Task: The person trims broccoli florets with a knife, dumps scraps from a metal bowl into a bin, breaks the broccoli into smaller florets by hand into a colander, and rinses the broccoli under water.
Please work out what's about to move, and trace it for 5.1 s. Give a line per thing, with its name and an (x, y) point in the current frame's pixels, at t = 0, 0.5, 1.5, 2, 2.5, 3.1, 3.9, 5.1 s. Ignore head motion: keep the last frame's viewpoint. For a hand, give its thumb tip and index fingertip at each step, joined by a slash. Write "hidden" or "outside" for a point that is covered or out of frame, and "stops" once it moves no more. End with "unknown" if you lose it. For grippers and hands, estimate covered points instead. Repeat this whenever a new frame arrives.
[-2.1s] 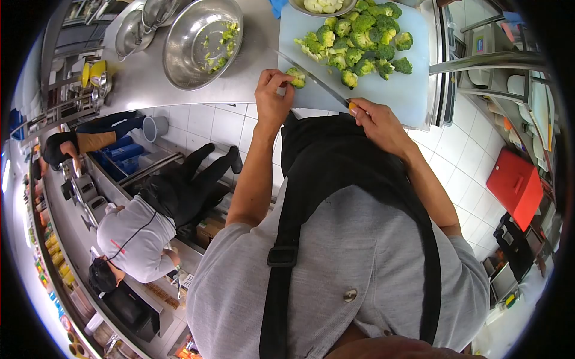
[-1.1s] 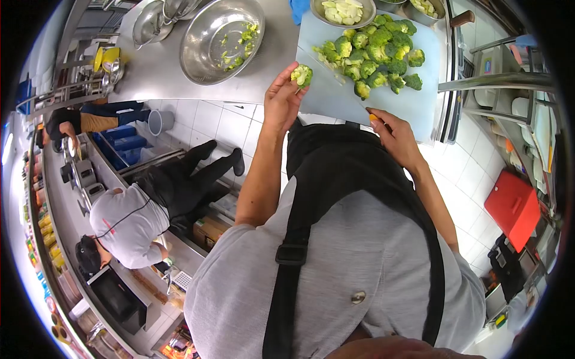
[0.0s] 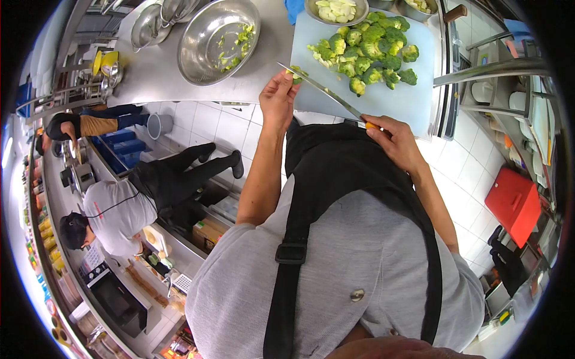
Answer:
orange-handled knife: (331, 95) (342, 89) (346, 96) (347, 100) (338, 93) (347, 99) (325, 92) (433, 125)
single broccoli floret: (296, 74) (304, 78) (301, 76) (304, 77) (308, 79) (354, 56) hidden hidden
left hand: (287, 75)/(289, 72) (296, 82)/(296, 70) (303, 78)/(295, 77) (307, 78)/(299, 77) (314, 86)/(303, 79) (355, 61)/(352, 46) (220, 72)/(223, 72) (312, 92)/(293, 71)
right hand: (369, 131)/(365, 118) (370, 121)/(366, 110) (373, 125)/(370, 116) (374, 129)/(371, 120) (368, 119)/(366, 123) (370, 127)/(365, 113) (350, 123)/(347, 105) (440, 168)/(449, 149)

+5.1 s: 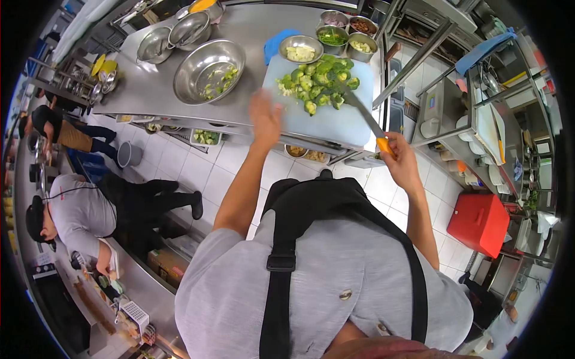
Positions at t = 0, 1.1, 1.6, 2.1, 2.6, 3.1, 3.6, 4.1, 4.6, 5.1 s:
large steel colander: (209, 72) (366, 158) (429, 153) (392, 132) (400, 118) (417, 115) (441, 157) (260, 124) (219, 82) (226, 76)
left hand: (275, 106)/(263, 91) (326, 179)/(328, 173) (401, 161)/(399, 171) (349, 217)/(341, 219) (352, 222)/(345, 223) (339, 219)/(332, 219) (292, 207)/(296, 201) (240, 167)/(234, 158) (215, 111)/(205, 108) (279, 100)/(274, 91)
right hand: (380, 152)/(384, 135) (394, 205)/(407, 178) (438, 183)/(441, 178) (407, 144)/(402, 148) (419, 123)/(408, 128) (430, 128)/(420, 128) (464, 196)/(464, 188) (318, 152)/(308, 143) (326, 106)/(323, 97) (323, 82)/(327, 55)

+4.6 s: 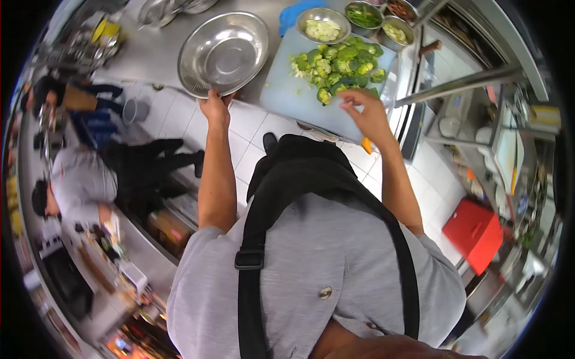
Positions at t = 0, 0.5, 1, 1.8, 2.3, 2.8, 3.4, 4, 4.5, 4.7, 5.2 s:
small steel bowl: hidden hidden hidden hidden (94, 62) (99, 57) (84, 72) (153, 136) (274, 165) (307, 179) hidden
left hand: (216, 89)/(206, 84) (288, 89)/(283, 76) (293, 72)/(282, 53) (168, 165)/(167, 165) (203, 215)/(208, 215) (201, 197)/(207, 193) (204, 203)/(205, 206) (182, 217)/(185, 216) (275, 263)/(279, 265) (293, 273)/(297, 276) (278, 265)/(279, 265)
right hand: (342, 107)/(341, 95) (343, 72)/(354, 41) (332, 53)/(338, 29) (131, 128)/(130, 124) (105, 70)/(102, 67) (104, 57)/(104, 55) (93, 68)/(91, 69) (167, 138)/(163, 136) (287, 169)/(284, 164) (316, 185)/(318, 178) (356, 211)/(361, 205)

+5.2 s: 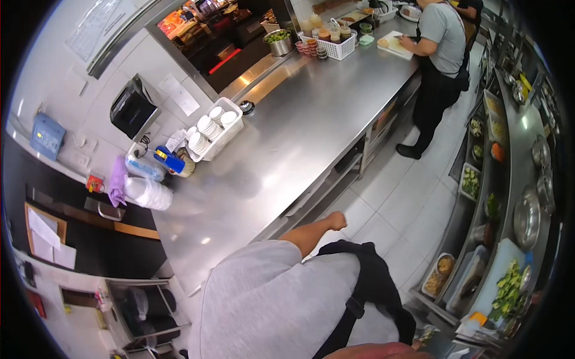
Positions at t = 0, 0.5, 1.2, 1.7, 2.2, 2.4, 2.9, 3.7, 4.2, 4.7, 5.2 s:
small steel bowl: hidden hidden (456, 258) (534, 211) (524, 226) stops
handful of broccoli florets: hidden hidden hidden hidden hidden hidden (512, 290) (510, 296) (511, 298) (514, 299) (538, 248)
left hand: (342, 228)/(340, 228) (296, 245)/(290, 248) (390, 215)/(388, 214) (465, 198)/(464, 197) (508, 223)/(508, 225) (509, 241)/(512, 243) (511, 279)/(522, 273) (508, 292)/(520, 292) (508, 294)/(517, 294) (511, 296)/(520, 296) (536, 251)/(545, 246)
right hand: (387, 314)/(389, 318) (381, 320)/(382, 326) (458, 268)/(458, 267) (530, 222)/(531, 218) (523, 254)/(527, 252) (510, 304)/(515, 308) (510, 294)/(516, 301) (507, 297)/(518, 295) (509, 296)/(517, 296) (514, 295)/(520, 295) (537, 249)/(543, 244)

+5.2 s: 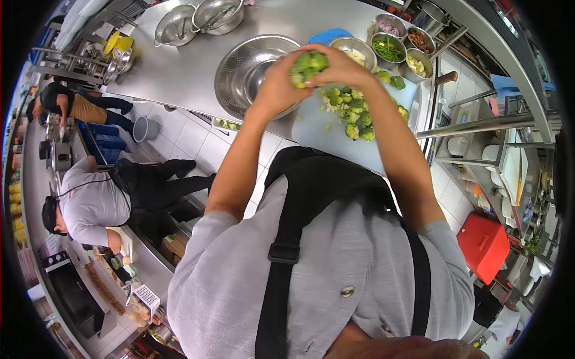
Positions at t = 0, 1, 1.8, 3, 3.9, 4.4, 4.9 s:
handful of broccoli florets: (308, 67) (275, 87) (275, 87) hidden hidden hidden hidden
handful of broccoli florets: hidden (360, 86) (364, 85) (267, 83) hidden hidden hidden
left hand: (313, 87)/(307, 53) (346, 78)/(343, 70) (356, 98)/(355, 77) (268, 94)/(256, 74) (357, 141)/(362, 108) (375, 122)/(380, 107) (378, 125)/(389, 105)
right hand: (310, 85)/(301, 53) (374, 83)/(375, 69) (368, 101)/(365, 68) (271, 82)/(268, 63) (384, 142)/(397, 102) (401, 132)/(406, 126) (420, 156)/(433, 146)

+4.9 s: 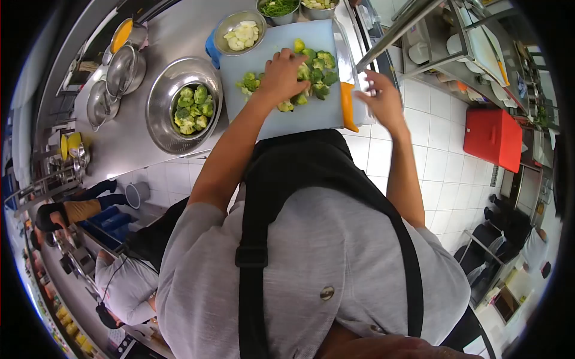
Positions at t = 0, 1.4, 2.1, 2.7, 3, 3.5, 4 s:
handful of broccoli florets: (310, 68) (275, 51) (181, 114) (182, 119) (180, 118) (187, 112) (187, 112)
few broccoli florets: hidden hidden hidden hidden hidden (224, 94) (256, 82)
left hand: (304, 84)/(304, 57) (267, 68)/(260, 38) (192, 131)/(160, 116) (190, 141)/(166, 124) (197, 130)/(162, 118) (220, 115)/(215, 102) (260, 80)/(263, 72)
right hand: (365, 90)/(376, 70) (277, 67)/(268, 40) (197, 124)/(172, 99) (189, 121)/(170, 103) (178, 116)/(167, 96) (301, 44)/(298, 30) (280, 64)/(283, 53)

